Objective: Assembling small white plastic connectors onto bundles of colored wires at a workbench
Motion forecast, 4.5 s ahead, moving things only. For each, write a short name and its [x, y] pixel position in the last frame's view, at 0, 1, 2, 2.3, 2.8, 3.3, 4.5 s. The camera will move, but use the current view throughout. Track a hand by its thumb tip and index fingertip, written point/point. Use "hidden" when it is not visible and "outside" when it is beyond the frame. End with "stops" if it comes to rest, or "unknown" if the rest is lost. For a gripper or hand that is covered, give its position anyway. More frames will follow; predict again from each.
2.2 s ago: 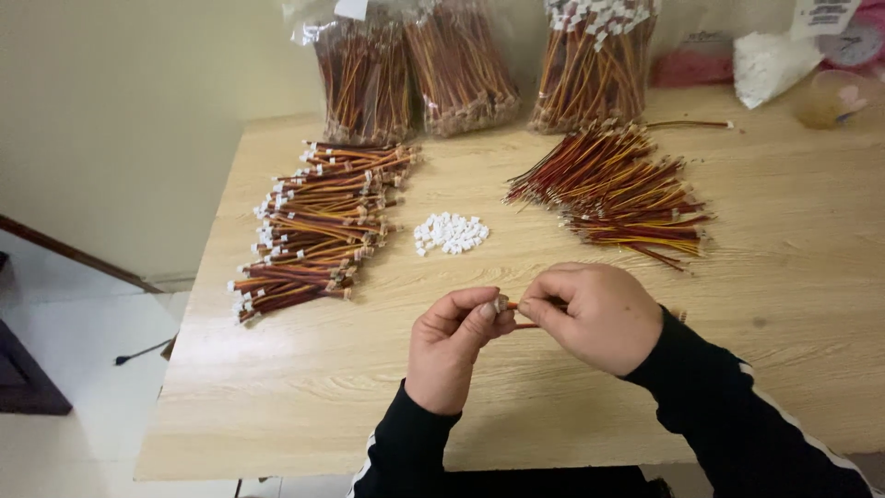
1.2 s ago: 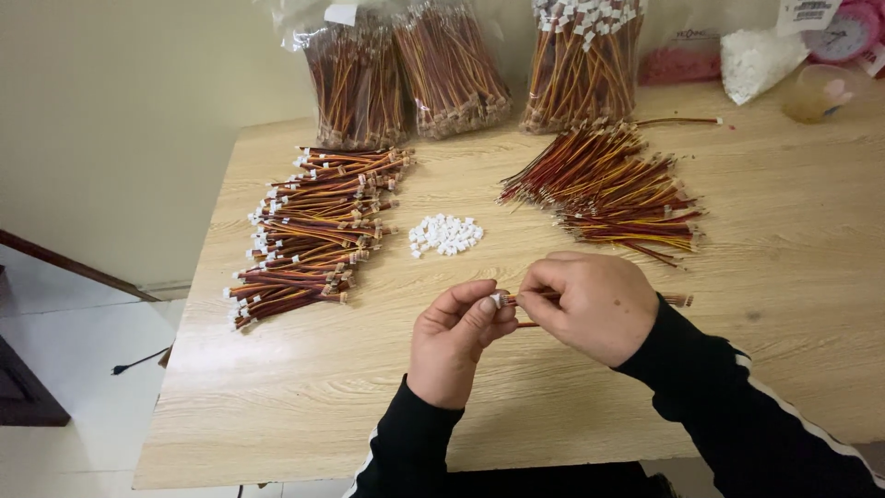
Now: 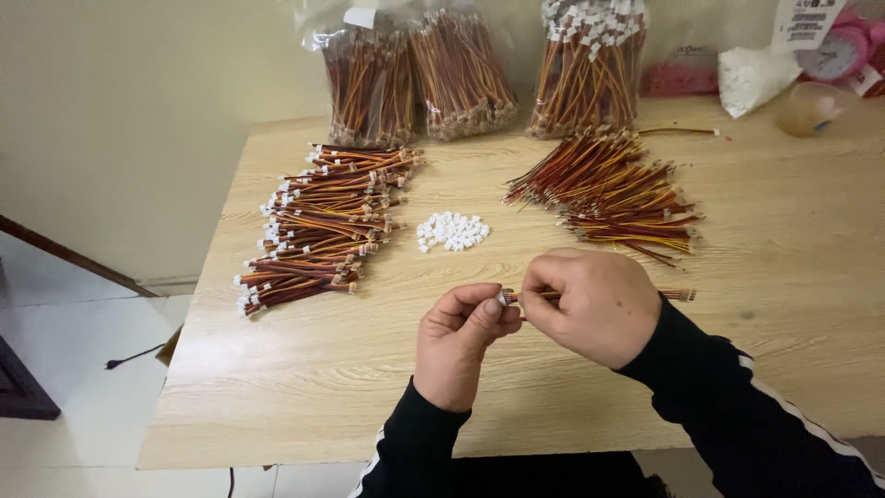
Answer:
red, yellow and brown wire bundle: [556, 295] [555, 302] [564, 294] [562, 287] [558, 274] [530, 277] [537, 282]
small white plastic connector: [503, 297] [496, 296] [509, 298] [503, 295] [490, 283] [484, 275] hidden
left hand: [496, 306]/[496, 292] [489, 296]/[495, 284] [505, 300]/[508, 292] [500, 297]/[503, 289] [484, 285]/[490, 279] [479, 275]/[487, 270] [475, 293]/[470, 282]
right hand: [531, 296]/[539, 306] [515, 298]/[523, 303] [526, 293]/[535, 305] [518, 287]/[526, 297] [505, 280]/[518, 289] [506, 271]/[513, 277] [684, 250]/[686, 244]

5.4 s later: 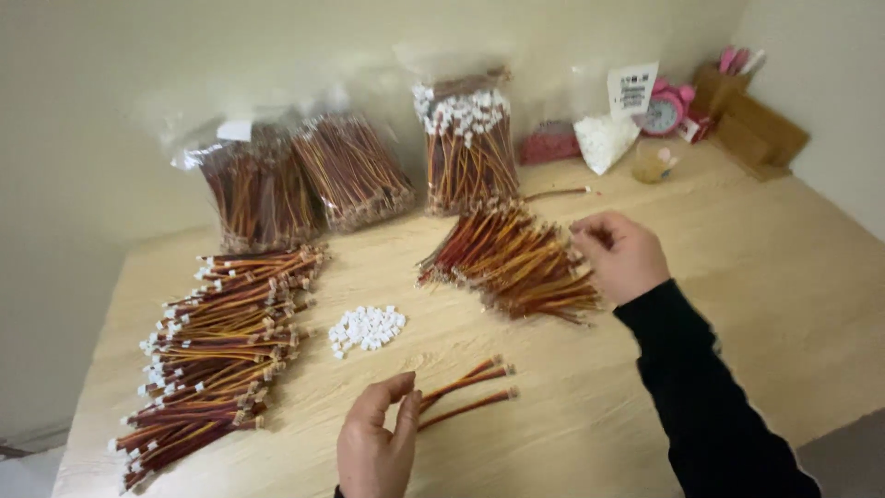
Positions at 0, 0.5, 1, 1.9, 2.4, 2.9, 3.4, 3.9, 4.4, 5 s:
red, yellow and brown wire bundle: [553, 242] [453, 317] [461, 349] [430, 367] [457, 362] [459, 367] [460, 373] [466, 369] [468, 363] [478, 362]
left hand: [413, 395]/[410, 380] [445, 364]/[413, 322] [434, 369]/[444, 363] [410, 377]/[414, 382] [421, 386]/[413, 361] [422, 372]/[422, 376] [422, 376]/[426, 386] [418, 376]/[418, 366] [403, 380]/[406, 358] [385, 375]/[382, 347]
right hand: [578, 238]/[576, 236] [469, 307]/[465, 297] [439, 353]/[435, 340] [432, 368]/[434, 352] [436, 360]/[443, 370] [435, 369]/[443, 382] [435, 378]/[437, 387] [438, 374]/[446, 388] [438, 366]/[448, 381] [448, 364]/[446, 372]

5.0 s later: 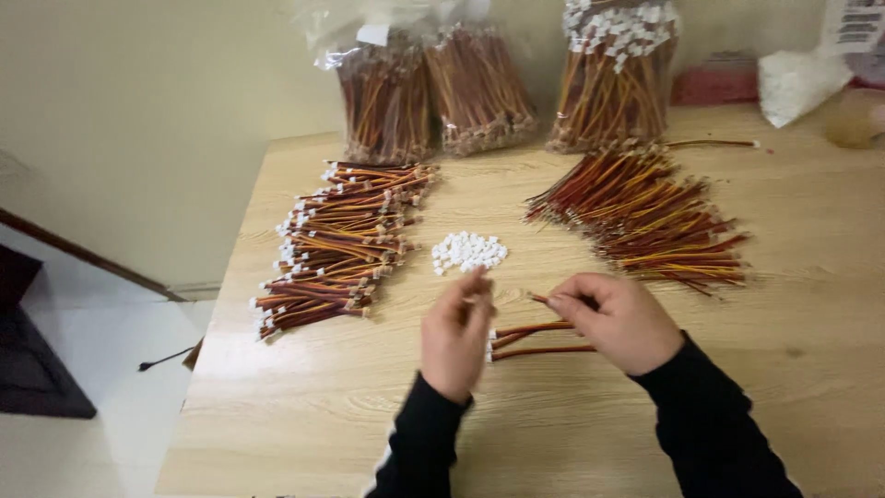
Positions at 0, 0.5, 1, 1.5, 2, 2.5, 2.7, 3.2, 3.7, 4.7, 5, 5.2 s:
red, yellow and brown wire bundle: [588, 304] [589, 302] [591, 300] [586, 302] [574, 315] stops
left hand: [486, 296]/[487, 270] [448, 274]/[430, 272] [452, 269]/[437, 259] [453, 274]/[447, 264] [491, 285]/[508, 286] [498, 294]/[514, 293] stops
right hand: [555, 299]/[550, 307] [560, 301]/[556, 311] [562, 301]/[559, 311] [555, 302]/[552, 310] [540, 313]/[537, 321] [545, 311]/[544, 323] [544, 312]/[545, 325] [551, 313]/[549, 323] [548, 311]/[551, 318] stops

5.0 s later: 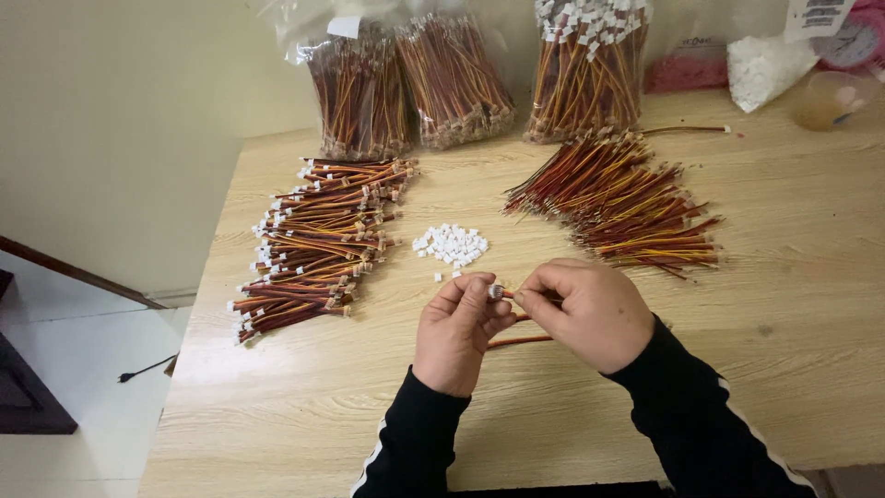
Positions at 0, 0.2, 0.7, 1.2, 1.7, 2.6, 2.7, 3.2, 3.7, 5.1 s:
left hand: [479, 283]/[492, 280] [477, 284]/[490, 281] [481, 286]/[487, 279] [478, 285]/[489, 280] [480, 289]/[488, 281] [488, 295]/[493, 285] [490, 296]/[494, 281] [493, 296]/[499, 289] [493, 296]/[499, 289] [487, 293]/[500, 294]

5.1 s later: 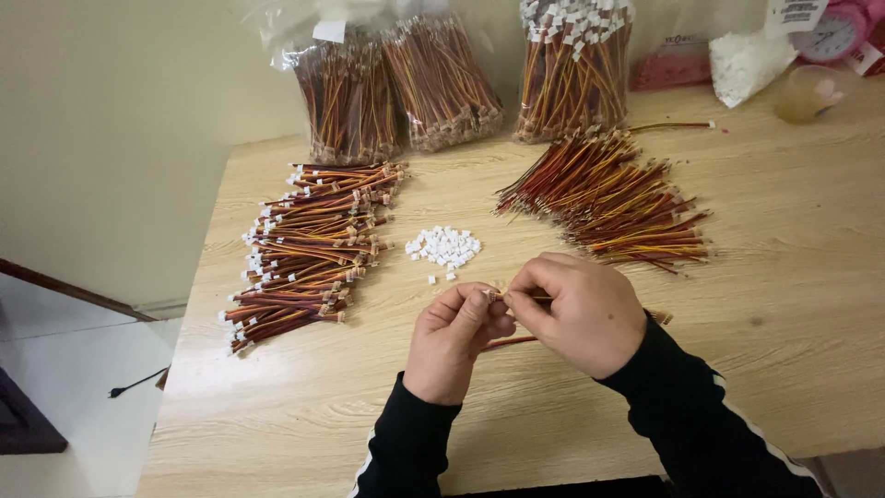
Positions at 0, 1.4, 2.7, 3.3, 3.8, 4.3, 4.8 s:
red, yellow and brown wire bundle: [546, 297] [553, 298] [551, 285] [523, 292] [528, 310] stops
small white plastic connector: [491, 292] [493, 290] [489, 285] [461, 296] [468, 332] stops
red, yellow and brown wire bundle: hidden hidden hidden hidden hidden [596, 166] [625, 124]
left hand: [480, 293]/[493, 294] [485, 291]/[496, 290] [482, 285]/[489, 277] [467, 296]/[465, 286] [467, 306]/[464, 298] [482, 308]/[479, 298] [501, 293]/[498, 276]
right hand: [510, 292]/[521, 300] [514, 288]/[520, 297] [501, 279]/[510, 288] [578, 200]/[571, 206] [630, 173]/[619, 168] [626, 189]/[626, 187] [670, 121]/[665, 108]

